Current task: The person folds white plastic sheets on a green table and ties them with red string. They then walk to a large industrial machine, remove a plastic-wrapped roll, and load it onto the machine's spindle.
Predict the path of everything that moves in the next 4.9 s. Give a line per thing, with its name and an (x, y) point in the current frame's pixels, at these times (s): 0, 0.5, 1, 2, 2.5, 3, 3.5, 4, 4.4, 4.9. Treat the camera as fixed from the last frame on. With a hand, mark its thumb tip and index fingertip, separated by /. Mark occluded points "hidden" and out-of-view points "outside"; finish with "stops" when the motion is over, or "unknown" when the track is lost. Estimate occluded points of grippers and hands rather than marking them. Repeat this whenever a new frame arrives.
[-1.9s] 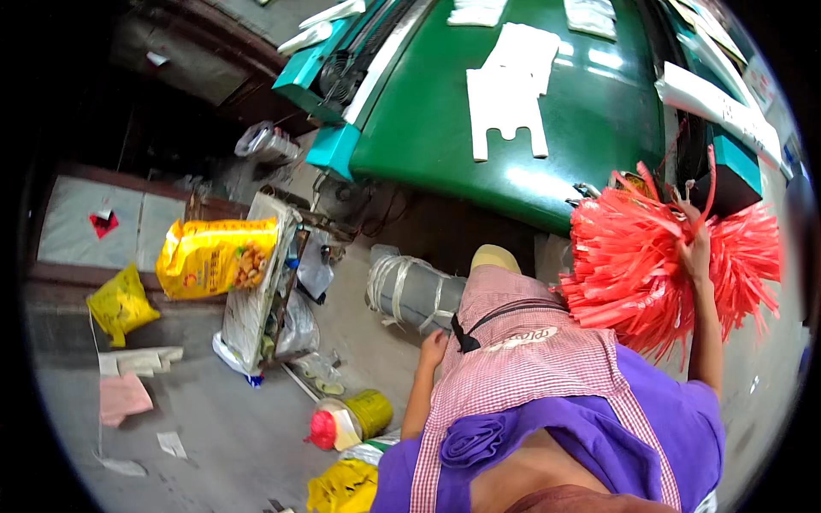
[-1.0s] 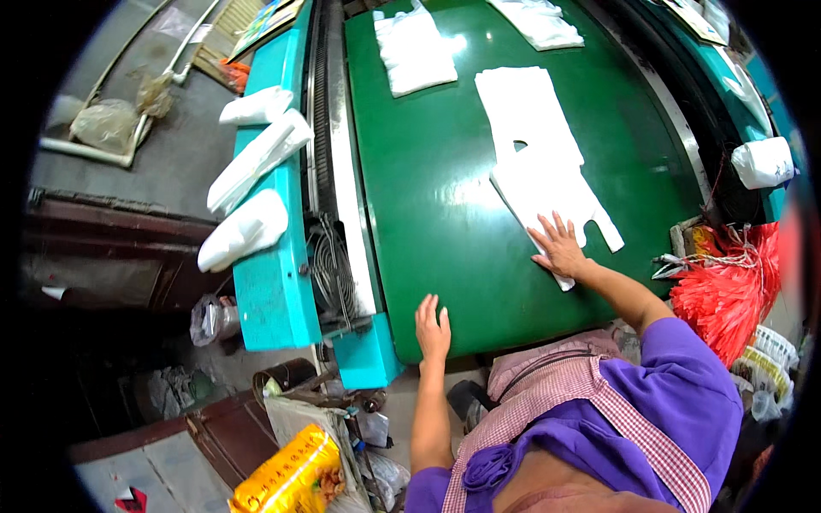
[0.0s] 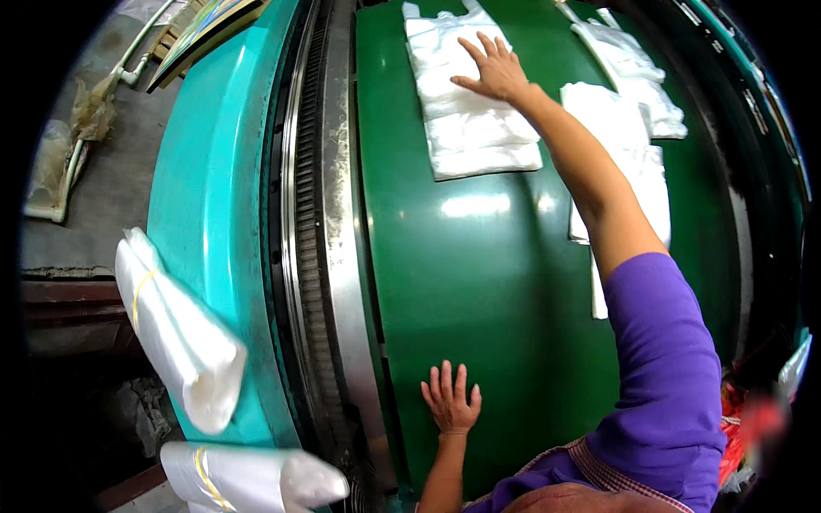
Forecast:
stack of white plastic bags: (635, 199) (635, 199) (635, 199) (598, 318) (583, 400) (572, 433) (574, 453) (574, 439) (571, 423) (568, 441)
loose stack of white plastic bags: (472, 100) (473, 220) (507, 419) (626, 222) stops
left hand: (475, 387)/(462, 367) (454, 389)/(413, 382) (428, 477)/(415, 463) (512, 416)/(516, 399) (534, 465)/(542, 450) (517, 480)/(533, 471) (516, 476)/(522, 472) (535, 473)/(555, 466) (554, 444)/(558, 435) (533, 456)/(546, 449)
right hand: (454, 80)/(463, 38) (469, 254)/(467, 228) (485, 481)/(467, 452) (595, 358)/(608, 337) (565, 438)/(569, 428) (576, 448)/(590, 426) (586, 468)/(582, 469) (557, 457)/(556, 446) (556, 449)/(570, 426) (603, 442)/(589, 429)

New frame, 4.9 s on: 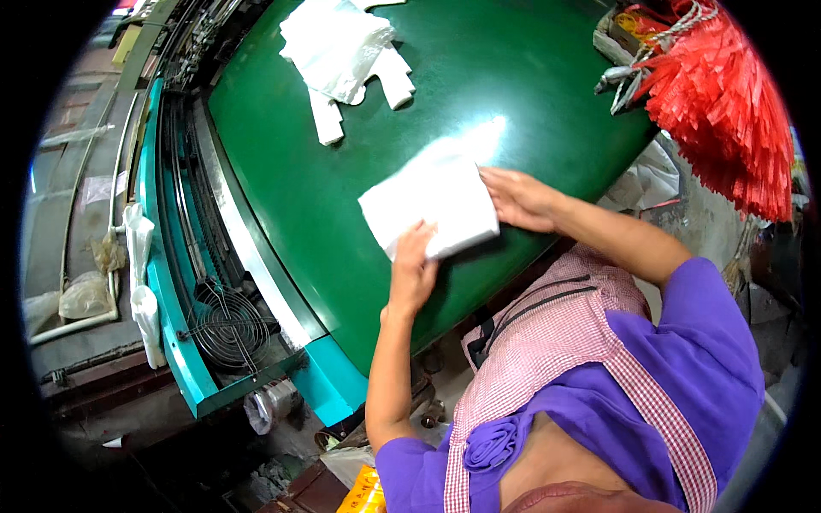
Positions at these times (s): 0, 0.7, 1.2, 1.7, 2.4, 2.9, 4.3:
stack of white plastic bags: (430, 205) (462, 228) (490, 226) (439, 281) (457, 255) (448, 250) (434, 296)
red string: hidden hidden hidden (561, 109) (411, 201) (414, 238) (423, 285)
left hand: (437, 258)/(440, 239) (461, 274)/(460, 251) (467, 248)/(453, 225) (441, 288)/(439, 270) (438, 247)/(435, 233) (452, 261)/(446, 264) (364, 247)/(370, 253)
right hand: (482, 177)/(465, 182) (495, 256)/(489, 231) (519, 136)/(513, 125) (490, 219)/(483, 215) (464, 251)/(453, 249) (445, 241)/(435, 246) (457, 282)/(453, 273)

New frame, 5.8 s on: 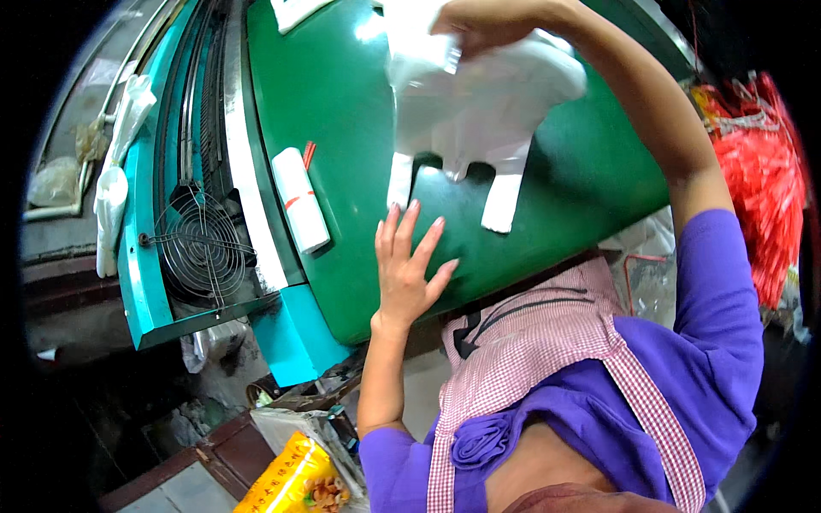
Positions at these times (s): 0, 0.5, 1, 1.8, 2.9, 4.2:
loose stack of white plastic bags: (475, 64) (438, 38) stops
stack of white plastic bags: (462, 135) (444, 158) (458, 183) (452, 178) (474, 232) (501, 254)
left hand: (444, 262)/(434, 223) (449, 281)/(445, 255) (448, 306)/(457, 286) (473, 245)/(478, 232) (461, 267)/(468, 253) (478, 266)/(479, 240)
right hand: (456, 60)/(440, 55) (473, 251)/(455, 217) (567, 250)/(533, 237) (493, 212)/(478, 181) (522, 236)/(496, 232) (656, 138)/(651, 128)

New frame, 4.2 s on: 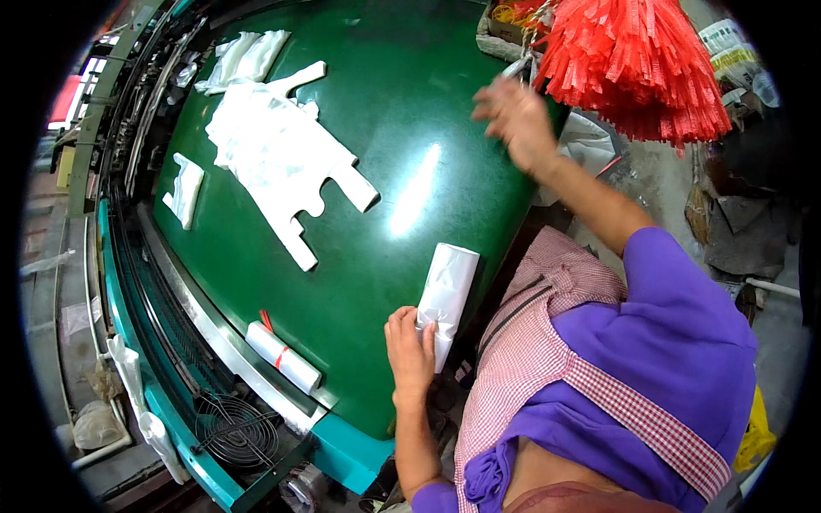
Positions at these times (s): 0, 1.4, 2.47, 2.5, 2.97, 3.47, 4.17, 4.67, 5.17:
stack of white plastic bags: (445, 301) (428, 308) (330, 308) (321, 321) (281, 345) stops
stack of white plastic bags: (295, 173) (295, 173) (295, 173) (295, 173) (334, 215) (366, 270) (370, 266) (362, 266) (393, 279)
red string: hidden (372, 338) (321, 313) (309, 317) (273, 331) stops
left hand: (432, 325)/(416, 307) (405, 319)/(403, 311) (326, 370)/(305, 369) (330, 363)/(309, 360) (348, 331)/(325, 319) (439, 368)/(423, 342) (423, 326)/(422, 307) (401, 298)/(380, 282) (412, 326)/(411, 301)
right hand: (493, 96)/(487, 88) (438, 332)/(428, 325) (342, 330)/(316, 311) (331, 326)/(307, 307) (384, 262)/(384, 244) (445, 287)/(391, 263) (434, 294)/(436, 282) (424, 282)/(390, 265) (416, 239)/(402, 241)

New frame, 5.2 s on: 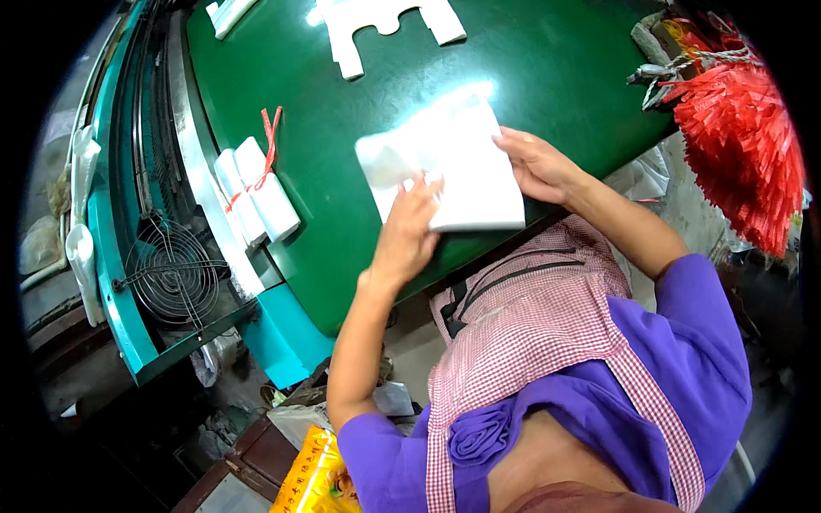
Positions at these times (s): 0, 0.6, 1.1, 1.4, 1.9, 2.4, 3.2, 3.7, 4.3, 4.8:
stack of white plastic bags: (443, 167) (444, 183) (453, 189) (454, 212) (429, 238) (428, 221) (461, 226) (462, 226) (464, 222) (454, 227)
red string: hidden hidden hidden hidden (651, 51) (392, 154) (381, 210) (378, 214) (394, 217) (392, 220)
red string: hidden hidden hidden hidden (642, 49) (378, 137) (382, 179) (393, 199) (411, 128) (582, 3)
left hand: (428, 227)/(444, 200) (421, 218)/(427, 198) (403, 195)/(395, 184) (448, 215)/(438, 189) (421, 243)/(420, 227) (414, 214)/(413, 194) (452, 222)/(441, 197) (454, 220)/(441, 204) (457, 221)/(447, 196) (453, 227)/(444, 198)
right hand: (493, 141)/(470, 135) (499, 180)/(477, 172) (454, 163)/(463, 153) (649, 77)/(644, 72) (628, 46)/(620, 47) (491, 275)/(486, 269) (416, 199)/(422, 196) (415, 209)/(422, 208) (415, 132)/(419, 143) (516, 213)/(493, 207)

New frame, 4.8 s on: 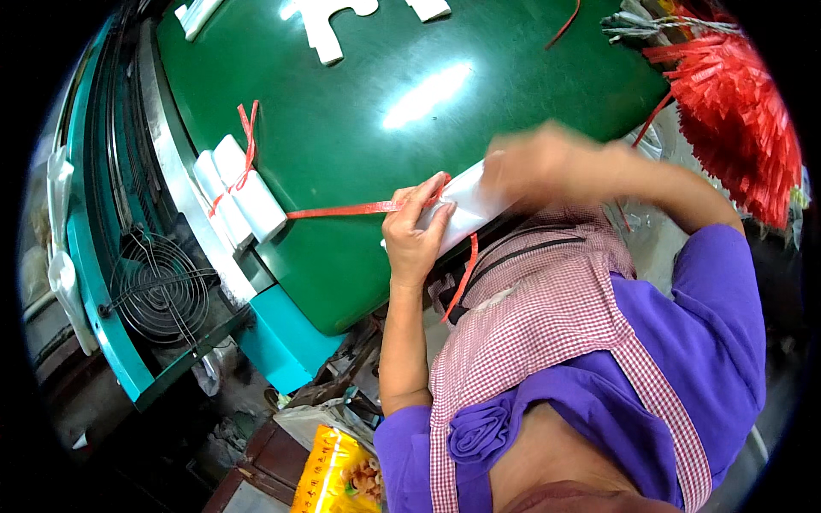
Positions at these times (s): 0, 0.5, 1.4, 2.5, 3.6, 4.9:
stack of white plastic bags: (452, 209) (444, 204) (445, 188) (420, 163) (253, 132) hidden
red string: (385, 206) (387, 194) (351, 206) (402, 177) (254, 135) hidden
left hand: (450, 209)/(439, 179) (406, 200)/(409, 183) (402, 191)/(401, 198) (409, 207)/(402, 181) (292, 162)/(267, 145) (683, 221)/(682, 207)
right hand: (516, 190)/(492, 185) (432, 191)/(442, 196) (441, 228)/(443, 217) (435, 185)/(411, 160) (522, 59)/(517, 27) (678, 287)/(678, 284)

